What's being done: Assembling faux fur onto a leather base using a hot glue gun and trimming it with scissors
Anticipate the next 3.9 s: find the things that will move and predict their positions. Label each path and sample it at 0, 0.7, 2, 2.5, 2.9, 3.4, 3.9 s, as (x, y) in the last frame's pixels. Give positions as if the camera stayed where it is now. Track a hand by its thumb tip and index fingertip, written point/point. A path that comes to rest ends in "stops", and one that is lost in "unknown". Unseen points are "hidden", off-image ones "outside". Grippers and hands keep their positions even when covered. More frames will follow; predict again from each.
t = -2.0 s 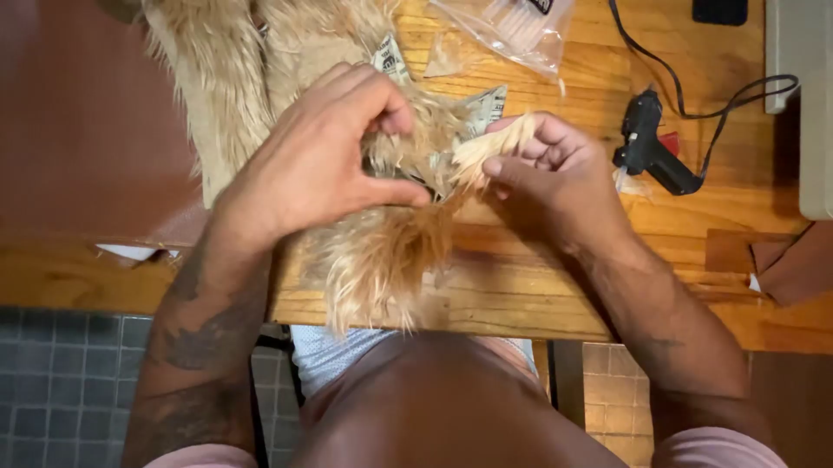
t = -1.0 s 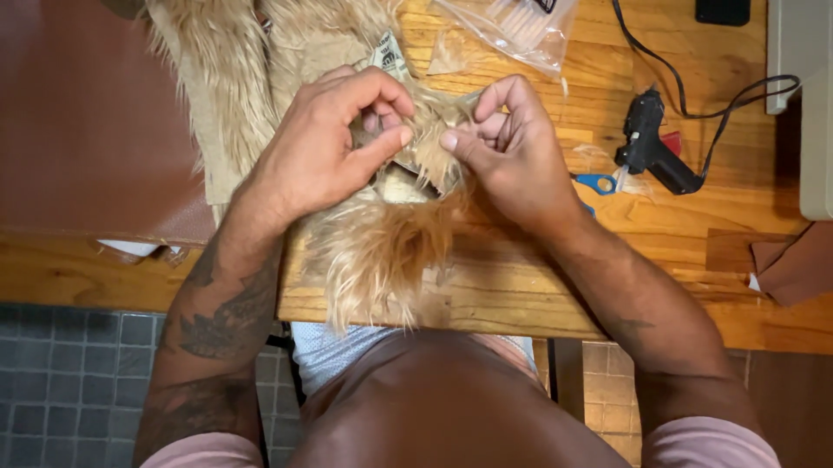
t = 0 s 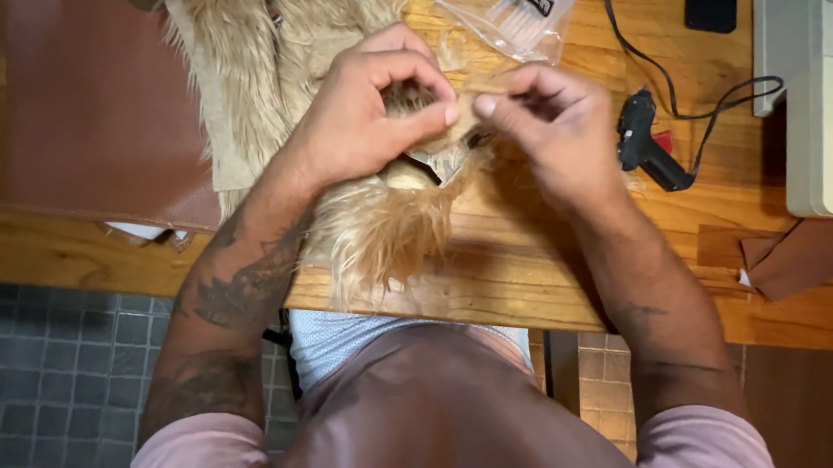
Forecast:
small faux fur patch: (466, 114) (423, 136) (429, 143) (428, 140) (432, 153) (432, 147) (444, 138)
left hand: (459, 109)/(449, 102) (417, 127)/(406, 122) (418, 165)/(412, 145) (415, 156)/(412, 144) (414, 162)/(414, 149) (413, 162)/(406, 150) (450, 175)/(440, 105)
right hand: (477, 105)/(485, 94) (436, 160)/(426, 146) (447, 131)/(432, 122) (442, 136)/(437, 122) (446, 139)/(438, 131) (451, 131)/(442, 131) (461, 123)/(455, 116)

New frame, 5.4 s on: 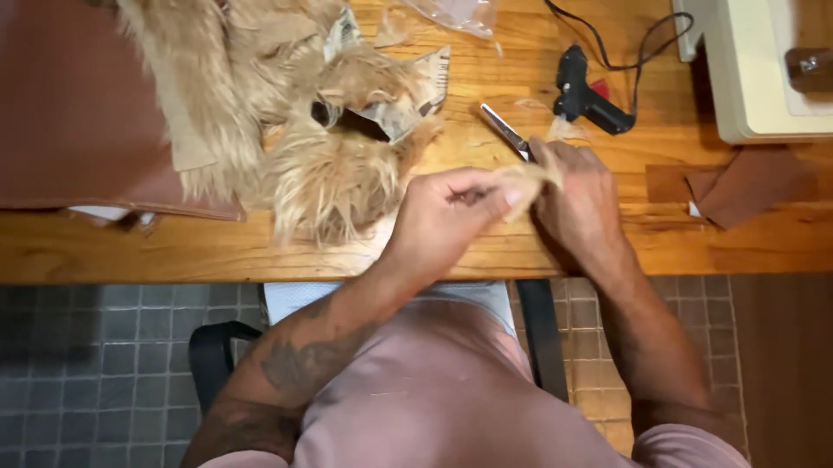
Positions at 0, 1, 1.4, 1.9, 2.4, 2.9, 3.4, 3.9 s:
small faux fur patch: (527, 183) (509, 163) (503, 177) (503, 186) (504, 188) (377, 115) (405, 69) (377, 65)
blue-handled scissors: (513, 138) (531, 205) (531, 206) (527, 204) (550, 168) hidden hidden hidden
fur-covered newspaper mask: (358, 137) (358, 137) (358, 137) (358, 137) (358, 137) (358, 137) (339, 137) (344, 134)
left hand: (523, 193)/(519, 175) (516, 166)/(512, 157) (515, 176)/(509, 171) (517, 186)/(511, 176) (515, 209)/(500, 170) (378, 120)/(369, 68) (372, 140)/(372, 118) (359, 100)/(366, 91)
right hand: (541, 183)/(531, 147) (525, 246)/(516, 205) (528, 248)/(516, 208) (528, 249)/(515, 211) (573, 203)/(564, 192) (411, 162)/(422, 84) (424, 79)/(424, 66) (411, 53)/(404, 38)

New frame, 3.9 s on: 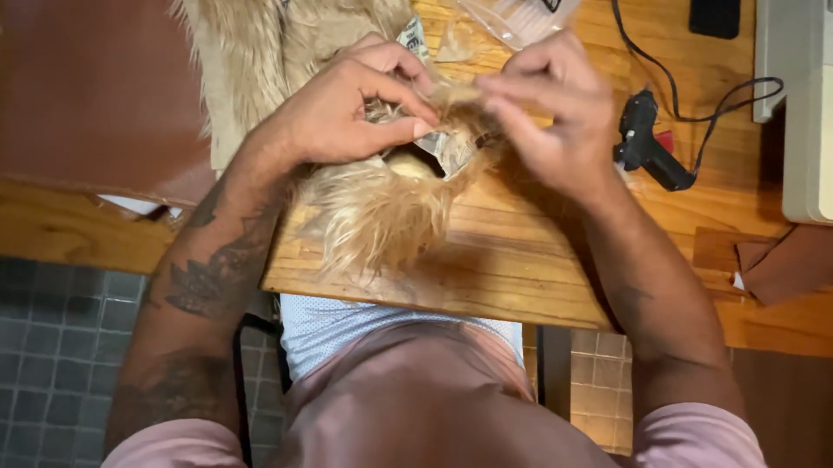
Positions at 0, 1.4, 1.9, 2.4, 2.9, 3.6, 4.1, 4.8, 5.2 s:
small faux fur patch: (453, 99) (435, 146) (441, 143) (442, 148) (442, 140) (443, 143) (442, 142) (423, 105) (352, 57)
black hot glue gun: (644, 140) (644, 140) (644, 140) (644, 140) (644, 140) (644, 140) (644, 140) (644, 140) (650, 125)
left hand: (426, 132)/(435, 122) (423, 159)/(432, 139) (429, 141)/(425, 134) (428, 159)/(427, 141) (430, 155)/(427, 140) (429, 157)/(428, 137) (430, 158)/(427, 139) (418, 98)/(407, 96) (365, 39)/(345, 38)
right hand: (493, 92)/(490, 76) (458, 125)/(427, 123) (458, 148)/(448, 114) (463, 135)/(442, 126) (453, 134)/(444, 119) (473, 127)/(449, 120) (454, 145)/(448, 133) (664, 142)/(675, 94) (650, 149)/(668, 118)

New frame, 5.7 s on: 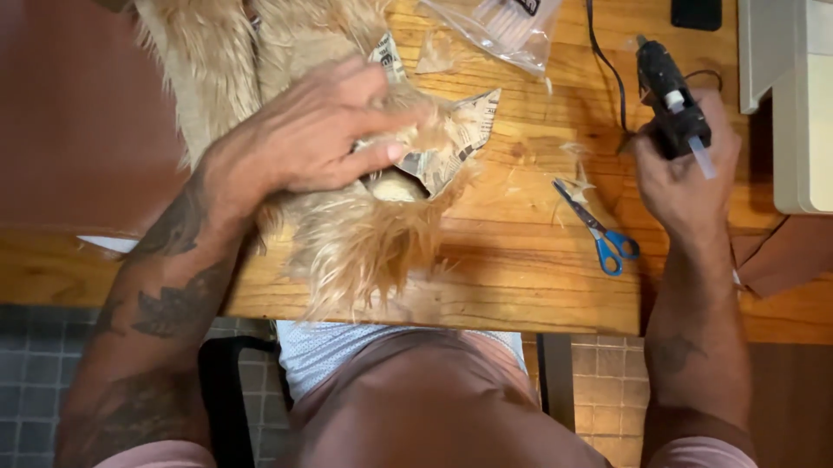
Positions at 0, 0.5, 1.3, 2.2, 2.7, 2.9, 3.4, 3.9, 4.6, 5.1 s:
small faux fur patch: (397, 138) (393, 140) (393, 140) (367, 145) stops
black hot glue gun: (672, 101) (629, 122) (531, 167) (452, 139) (471, 135) (480, 135) (489, 146) (476, 166) (468, 157) (482, 152)
left hand: (399, 154)/(437, 109) (401, 158)/(434, 118) (394, 136)/(420, 122) (385, 148)/(418, 124) stops
right hand: (647, 131)/(664, 119) (606, 153)/(616, 138) (528, 195)/(529, 198) (471, 145)/(486, 191) (483, 143)/(507, 184) (491, 144)/(508, 185) (499, 158)/(487, 166) (488, 186)/(496, 192) (482, 175)/(494, 194) (492, 169)/(509, 189)

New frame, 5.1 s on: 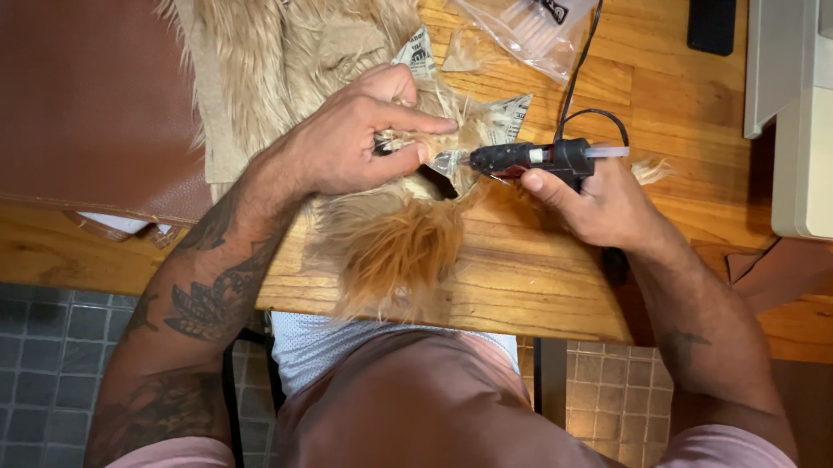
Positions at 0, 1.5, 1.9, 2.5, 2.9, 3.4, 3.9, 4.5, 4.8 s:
small faux fur patch: (409, 139) (407, 139) (406, 138) (407, 140) (405, 140) (405, 140) (409, 138) (386, 71) (468, 136)
black hot glue gun: (536, 157) (541, 146) (515, 198) (518, 204) (507, 176) (525, 191) (637, 163) (703, 236) (703, 236)
fur-covered newspaper mask: (415, 183) (411, 184) (413, 182) (413, 184) (410, 185) (411, 185) (419, 189) (464, 236) (464, 236)
left hand: (424, 148)/(454, 125) (422, 150)/(453, 127) (424, 149)/(453, 127) (423, 149)/(454, 128) (421, 149)/(452, 127) (423, 150)/(451, 127) (421, 150)/(455, 121) (393, 84)/outside (444, 98)/(482, 28)
right hand: (527, 175)/(538, 195) (529, 162)/(547, 185) (495, 215)/(512, 190) (504, 222)/(509, 203) (496, 192)/(523, 195) (511, 208)/(552, 212) (613, 172)/(652, 158) (597, 164)/(620, 96) (478, 175)/(503, 81)

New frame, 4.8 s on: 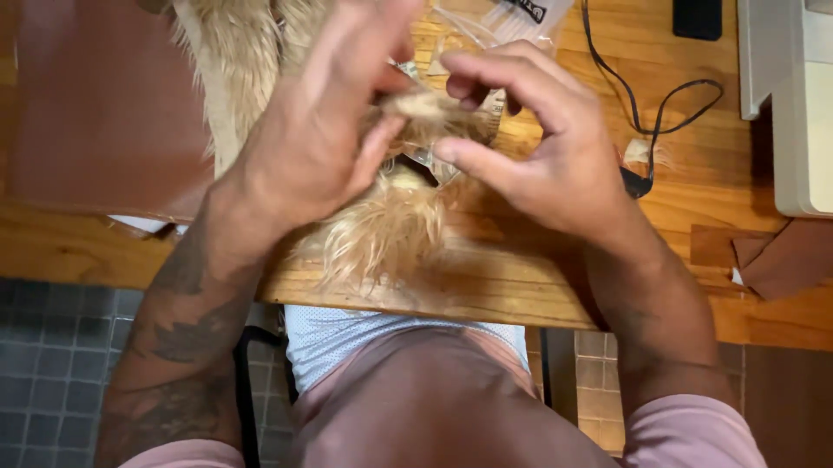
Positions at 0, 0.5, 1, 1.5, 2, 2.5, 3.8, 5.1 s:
small faux fur patch: (419, 112) (437, 154) (449, 128) (460, 124) (533, 103) (493, 137) (495, 120) (462, 182)
left hand: (406, 84)/(398, 6) (438, 128)/(450, 98) (455, 133)/(439, 117) (453, 125)/(451, 94) (310, 67)/(289, 21) (476, 158)/(482, 96) (488, 135)/(491, 88) (418, 134)/(411, 128)
right hand: (433, 147)/(444, 59) (498, 161)/(480, 161) (450, 162)/(471, 147) (477, 107)/(483, 101) (536, 69)/(541, 73) (499, 115)/(504, 97) (508, 87)/(520, 94) (467, 163)/(467, 159)

